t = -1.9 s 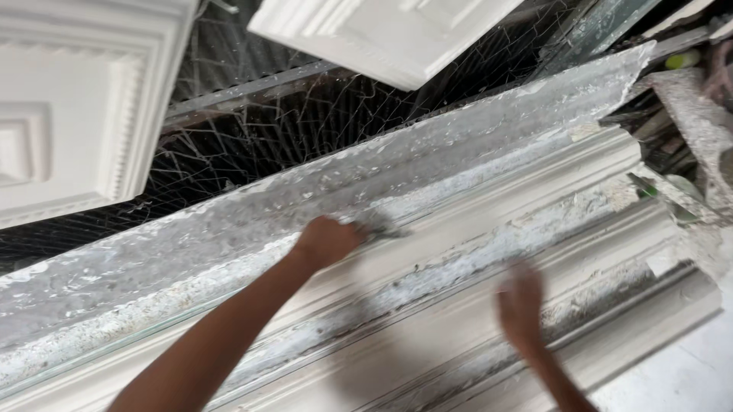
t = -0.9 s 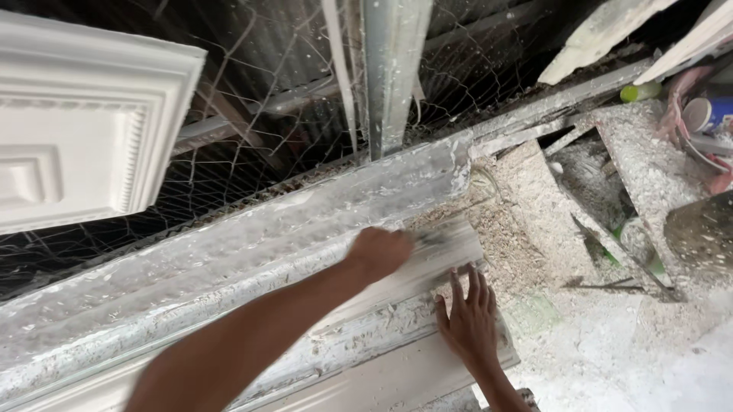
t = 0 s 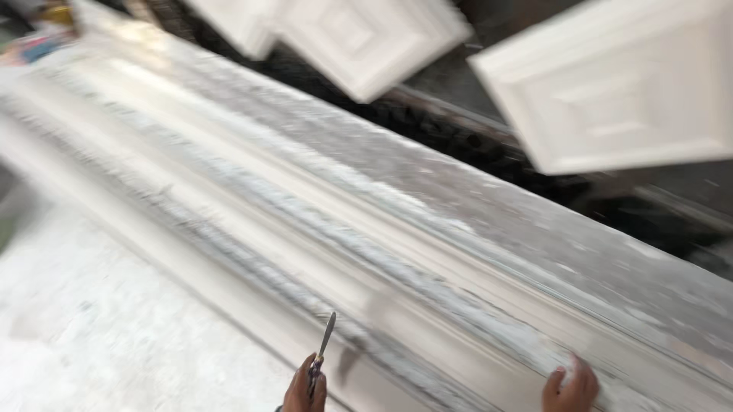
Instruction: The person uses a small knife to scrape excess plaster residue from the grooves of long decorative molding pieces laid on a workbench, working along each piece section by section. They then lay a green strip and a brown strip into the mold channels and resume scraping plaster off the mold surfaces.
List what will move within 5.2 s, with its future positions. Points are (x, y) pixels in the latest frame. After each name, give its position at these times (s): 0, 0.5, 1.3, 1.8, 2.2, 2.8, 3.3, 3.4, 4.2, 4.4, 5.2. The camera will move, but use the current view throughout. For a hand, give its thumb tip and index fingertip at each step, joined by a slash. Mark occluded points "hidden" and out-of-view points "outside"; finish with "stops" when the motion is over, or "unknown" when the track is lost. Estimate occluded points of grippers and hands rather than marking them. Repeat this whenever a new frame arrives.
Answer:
small scraper knife: (321, 353) (184, 349) (80, 172) (131, 116) (122, 109) (115, 103) (114, 116) (109, 109) (110, 107) (124, 115) (159, 134)
left hand: (319, 376)/(311, 355) (187, 368)/(176, 347) (87, 184)/(75, 173) (143, 119)/(128, 120) (135, 115)/(119, 110) (125, 110)/(121, 113) (96, 125)/(110, 122) (88, 112)/(101, 113) (89, 110)/(104, 112) (106, 117)/(118, 122) (141, 137)/(152, 140)
right hand: (561, 360)/(574, 344) (283, 281)/(285, 281) (200, 156)/(208, 143) (205, 164)/(220, 150) (207, 168)/(220, 153) (203, 172)/(218, 162) (172, 195)/(208, 201) (168, 197)/(207, 203) (152, 189)/(190, 195) (152, 190)/(188, 194) (149, 186)/(185, 190)

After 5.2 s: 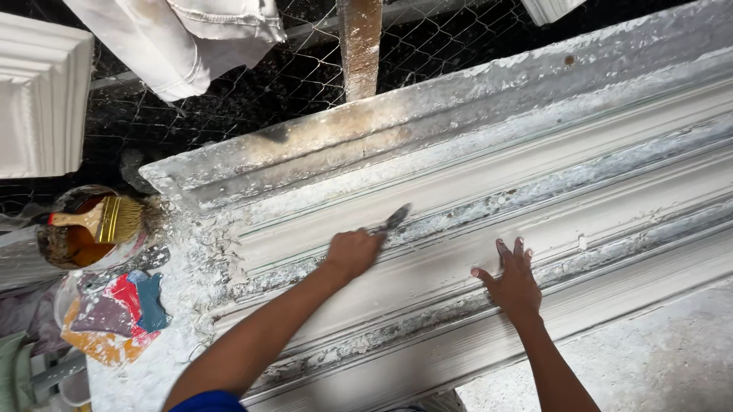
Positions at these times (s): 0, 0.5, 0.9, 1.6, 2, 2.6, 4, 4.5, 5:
small scraper knife: (387, 225) (444, 205) (460, 193) (468, 198) (545, 170) (536, 178) (595, 163) (613, 157) (631, 151)
left hand: (377, 246)/(381, 239) (437, 219)/(440, 219) (442, 217)/(442, 210) (462, 232)/(466, 213) (527, 195)/(529, 189) (534, 203)/(531, 190) (592, 183)/(593, 172) (613, 175)/(608, 166) (628, 166)/(626, 159)
right hand: (469, 272)/(499, 239) (466, 272)/(494, 243) (590, 197)/(597, 197) (583, 183)/(592, 163) (583, 186)/(595, 165) (686, 152)/(692, 133) outside outside outside

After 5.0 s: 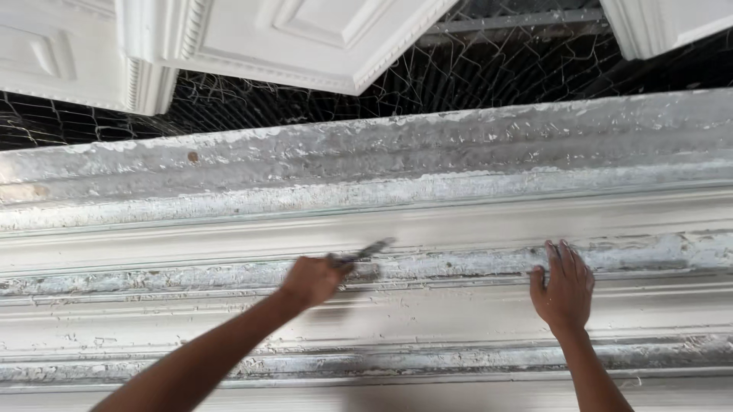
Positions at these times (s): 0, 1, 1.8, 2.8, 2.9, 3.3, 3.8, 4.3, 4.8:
small scraper knife: (360, 255) (423, 246) (467, 242) (552, 250) (544, 251) (608, 246) (628, 238) (673, 235) (668, 235)
left hand: (341, 273)/(355, 262) (405, 268)/(417, 256) (471, 256)/(475, 253) (547, 271)/(550, 262) (550, 270)/(552, 260) (594, 269)/(597, 262) (619, 260)/(625, 250) (643, 253)/(647, 245) (665, 254)/(670, 244)
right hand: (537, 269)/(549, 245) (532, 265)/(554, 241) (645, 263)/(673, 239) (704, 256)/(727, 230) (702, 256)/(729, 232) (703, 256)/(726, 233) (706, 259)/outside (695, 261)/(719, 242) outside

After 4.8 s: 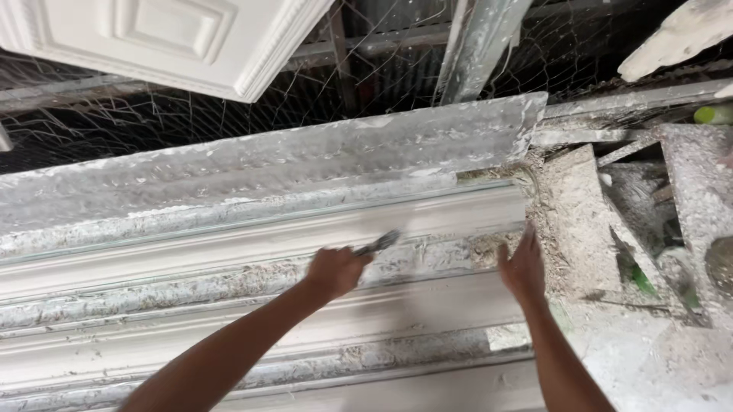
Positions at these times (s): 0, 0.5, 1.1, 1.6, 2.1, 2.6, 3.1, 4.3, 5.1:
small scraper knife: (373, 247) (406, 244) (491, 232) (460, 230) (273, 375) outside outside outside outside
narrow white plaster molding strip: (240, 248) (240, 248) (240, 248) (240, 248) (240, 248) (240, 248) (240, 248) (240, 248) outside
left hand: (366, 265)/(378, 255) (409, 260)/(416, 255) (473, 249)/(469, 248) (441, 255)/(456, 248) (278, 391)/(257, 379) outside outside outside outside
right hand: (502, 244)/(538, 225) (503, 244)/(527, 224) (513, 248)/(526, 228) (519, 242)/(534, 231) (357, 287)/(359, 274) outside outside outside outside

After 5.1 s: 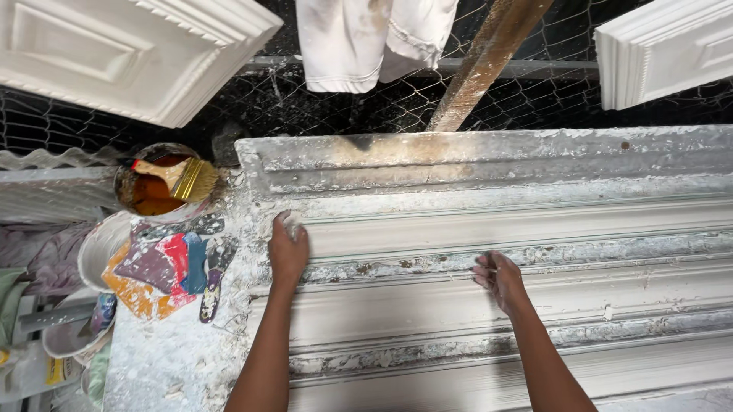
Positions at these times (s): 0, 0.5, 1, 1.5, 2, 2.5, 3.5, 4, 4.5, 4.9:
narrow white plaster molding strip: (527, 225) (523, 224) (551, 225) (576, 222) (594, 227) (570, 226) (546, 225) (579, 220) (589, 224) (599, 222)
left hand: (300, 226)/(287, 212) (281, 232)/(271, 221) (436, 257)/(433, 231) (462, 246)/(463, 221) (454, 250)/(454, 226) (440, 231)/(427, 211) (260, 224)/(246, 216) (418, 259)/(412, 255) (471, 229)/(472, 241) (462, 229)/(462, 236)
right hand: (497, 251)/(481, 258) (498, 225)/(494, 232) (487, 218)/(487, 230) (484, 235)/(468, 239) (634, 227)/(626, 230) (615, 228)/(613, 231) (541, 216)/(540, 220) (539, 210)/(538, 225) (602, 225)/(579, 230) outside/(727, 199)

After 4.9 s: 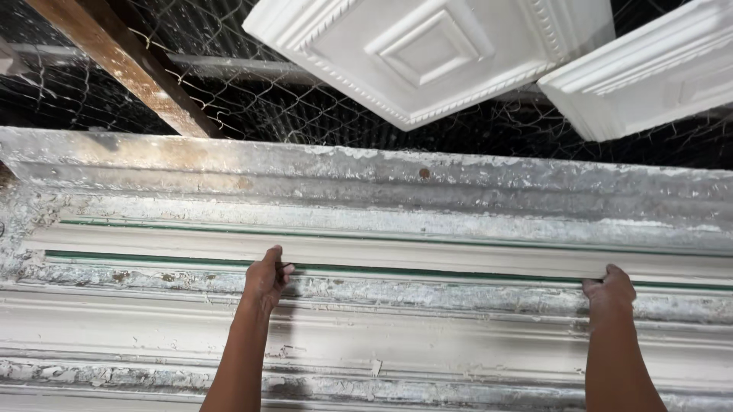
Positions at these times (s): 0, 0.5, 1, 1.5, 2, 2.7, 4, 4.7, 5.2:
narrow white plaster molding strip: (447, 257) (446, 275) (445, 264) (440, 251) (435, 251) (415, 247) stops
wide white plaster molding strip: (435, 346) (435, 346) (435, 346) (435, 346) (435, 346) (435, 346) (438, 314) (441, 308) (422, 313)
left hand: (279, 246)/(284, 254) (269, 250)/(270, 266) (276, 233)/(265, 256) (278, 220)/(271, 242) (262, 245)/(274, 257) (207, 292)/(221, 298) outside (267, 321)/(285, 324) (242, 313)/(248, 319)
right hand: (610, 249)/(609, 250) (617, 269)/(650, 279) (591, 246)/(630, 260) (582, 244)/(608, 239) (582, 251)/(624, 264) (490, 311)/(496, 301) (325, 321)/(327, 324) (312, 312)/(313, 322) (621, 347)/(624, 346)

